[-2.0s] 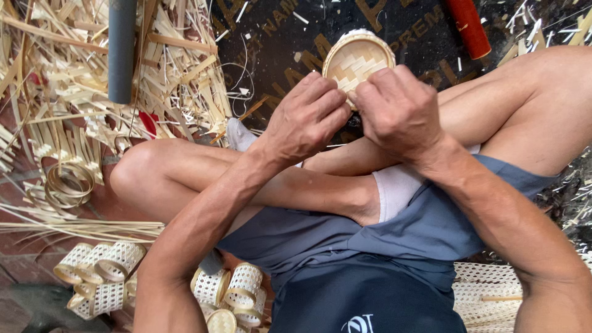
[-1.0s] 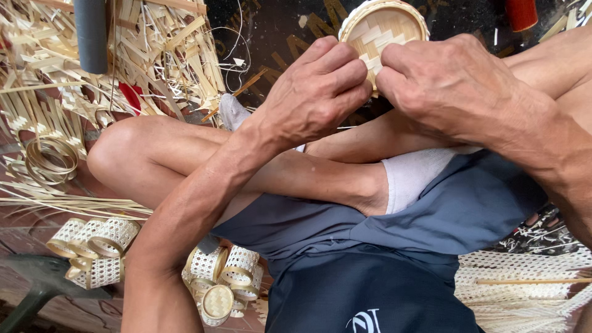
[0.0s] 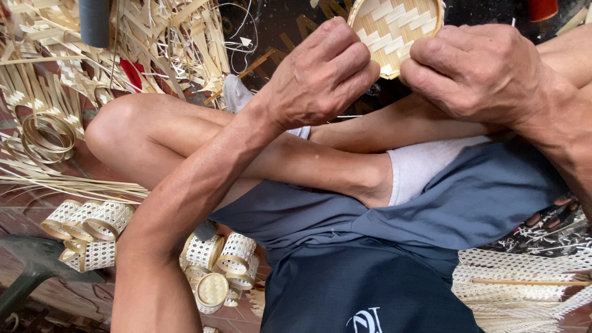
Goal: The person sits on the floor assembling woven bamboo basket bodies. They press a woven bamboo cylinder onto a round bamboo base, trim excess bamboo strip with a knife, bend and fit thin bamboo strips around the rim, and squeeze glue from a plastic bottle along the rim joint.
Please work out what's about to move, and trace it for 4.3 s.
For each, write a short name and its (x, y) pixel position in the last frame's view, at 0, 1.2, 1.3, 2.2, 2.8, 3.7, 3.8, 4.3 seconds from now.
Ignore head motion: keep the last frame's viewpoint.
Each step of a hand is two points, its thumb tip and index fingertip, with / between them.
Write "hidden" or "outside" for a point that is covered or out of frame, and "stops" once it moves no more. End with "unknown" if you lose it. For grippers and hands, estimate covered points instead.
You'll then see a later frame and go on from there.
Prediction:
white woven bamboo basket with round base: (395, 30) (393, 22) (393, 23) (384, 23) (382, 23) (385, 31) stops
left hand: (356, 87)/(367, 64) (372, 68)/(384, 50) (370, 74)/(386, 54) (368, 76)/(367, 63) (364, 74)/(371, 53) (358, 85)/(381, 67) (361, 84)/(383, 69) (364, 90)/(383, 72)
right hand: (425, 84)/(407, 63) (399, 62)/(404, 54) (398, 64)/(403, 56) (403, 63)/(406, 62) (394, 65)/(419, 72) (418, 96)/(395, 71) (416, 98)/(395, 72) (414, 93)/(398, 76)

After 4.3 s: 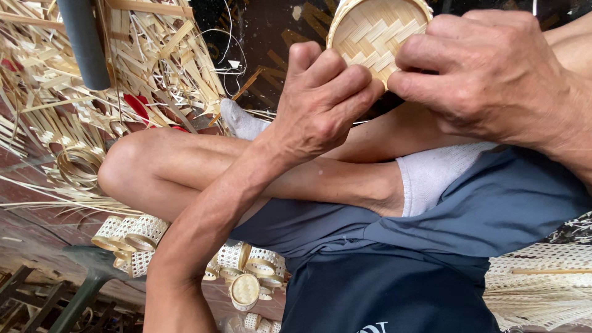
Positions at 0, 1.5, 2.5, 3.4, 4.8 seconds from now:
white woven bamboo basket with round base: (379, 35) (359, 134) (371, 138) (383, 123) (431, 137)
left hand: (362, 101)/(380, 82) (347, 181)/(331, 159) (361, 173)/(359, 169) (378, 163)/(376, 157) (403, 178)/(411, 180)
right hand: (419, 98)/(399, 82) (394, 171)/(400, 157) (392, 180)/(402, 175) (405, 163)/(416, 164) (453, 183)/(468, 185)

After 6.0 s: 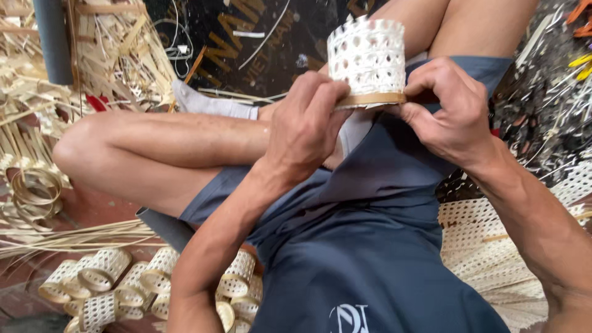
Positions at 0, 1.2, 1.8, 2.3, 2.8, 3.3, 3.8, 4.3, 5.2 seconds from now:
white woven bamboo basket with round base: (367, 63) (393, 78) (407, 82) (389, 83) (400, 102) (347, 103) (363, 98) (338, 105) (270, 29)
left hand: (349, 111)/(347, 88) (358, 117)/(363, 107) (385, 130)/(381, 129) (359, 122)/(361, 110) (380, 140)/(385, 133) (342, 135)/(339, 128) (363, 130)/(361, 119) (299, 93)/(307, 79) (271, 57)/(235, 2)
right hand: (386, 98)/(406, 87) (399, 124)/(428, 104) (409, 126)/(415, 128) (394, 122)/(419, 105) (408, 139)/(419, 139) (378, 142)/(389, 118) (393, 134)/(399, 120) (371, 74)/(377, 76) (305, 44)/(320, 39)

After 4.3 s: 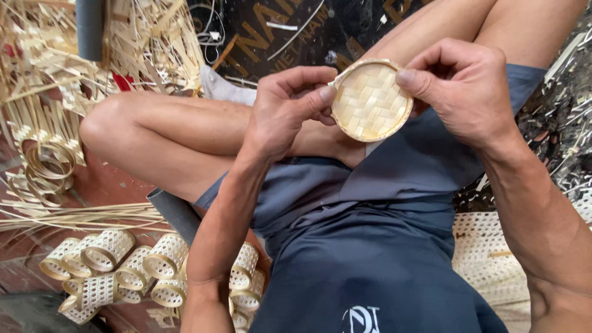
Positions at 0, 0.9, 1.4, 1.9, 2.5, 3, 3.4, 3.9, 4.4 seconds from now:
white woven bamboo basket with round base: (371, 101) (307, 22) (303, 27) (300, 9) stops
thin bamboo ring: hidden hidden hidden hidden (333, 19) (320, 18) (325, 31) (320, 26) (306, 10)
left hand: (328, 88)/(336, 76) (299, 52)/outside (283, 29)/outside (255, 14)/outside (259, 4)/outside (273, 53)/(278, 28) (282, 69)/(285, 32) (295, 44)/(264, 4) (286, 14)/(283, 1)
right hand: (402, 75)/(407, 78) (336, 42)/(351, 37) outside unknown

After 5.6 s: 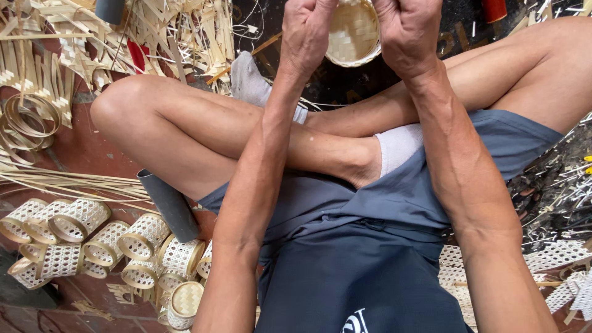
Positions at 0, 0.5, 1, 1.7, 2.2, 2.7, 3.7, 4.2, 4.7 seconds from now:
white woven bamboo basket with round base: (352, 32) (354, 44) (359, 42) (356, 80) (338, 108) (338, 110) (351, 100) (362, 14) (385, 34)
thin bamboo ring: (352, 28) (353, 40) (359, 31) (396, 75) (366, 99) (366, 100) (363, 75) (363, 14) (386, 34)
knife with red handle: (495, 10) (495, 10) (495, 10) (495, 10) (495, 10) (495, 10) (495, 10) outside outside
left hand: outside/(333, 13) (317, 7)/(311, 28) (352, 22)/outside (338, 114)/(324, 104) (331, 139)/(321, 135) (328, 139)/(312, 142) (306, 133)/(306, 118) (294, 41)/outside (352, 38)/(353, 21)

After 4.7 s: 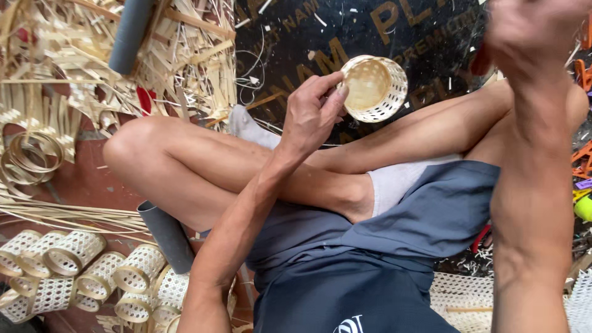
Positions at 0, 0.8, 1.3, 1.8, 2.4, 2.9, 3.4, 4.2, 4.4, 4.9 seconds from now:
white woven bamboo basket with round base: (374, 89) (400, 108) (395, 108) (398, 107) (411, 106) (393, 121) (384, 119) (384, 118) (395, 116) (398, 115)
thin bamboo ring: (375, 89) (401, 108) (396, 108) (399, 107) (416, 106) (396, 121) (387, 119) (386, 118) (397, 116) (399, 115)
knife with red handle: (482, 57) (417, 128) (423, 127) (450, 130) (438, 128) (457, 138) (416, 163) (421, 155) (431, 146) (434, 142)
left hand: (344, 89)/(345, 74) (367, 110)/(378, 82) (358, 107)/(371, 77) (365, 107)/(375, 78) (390, 109)/(392, 75) (397, 91)/(418, 67) (374, 100)/(379, 80) (378, 95)/(381, 76) (403, 86)/(407, 79) (401, 90)/(410, 77)
right hand: (482, 12)/(496, 2) (409, 138)/(412, 129) (390, 125)/(398, 117) (424, 122)/(425, 114) (451, 123)/(450, 118) (462, 136)/(459, 128) (402, 148)/(408, 139) (415, 143)/(413, 133) (437, 147)/(442, 137) (417, 132)/(412, 127)

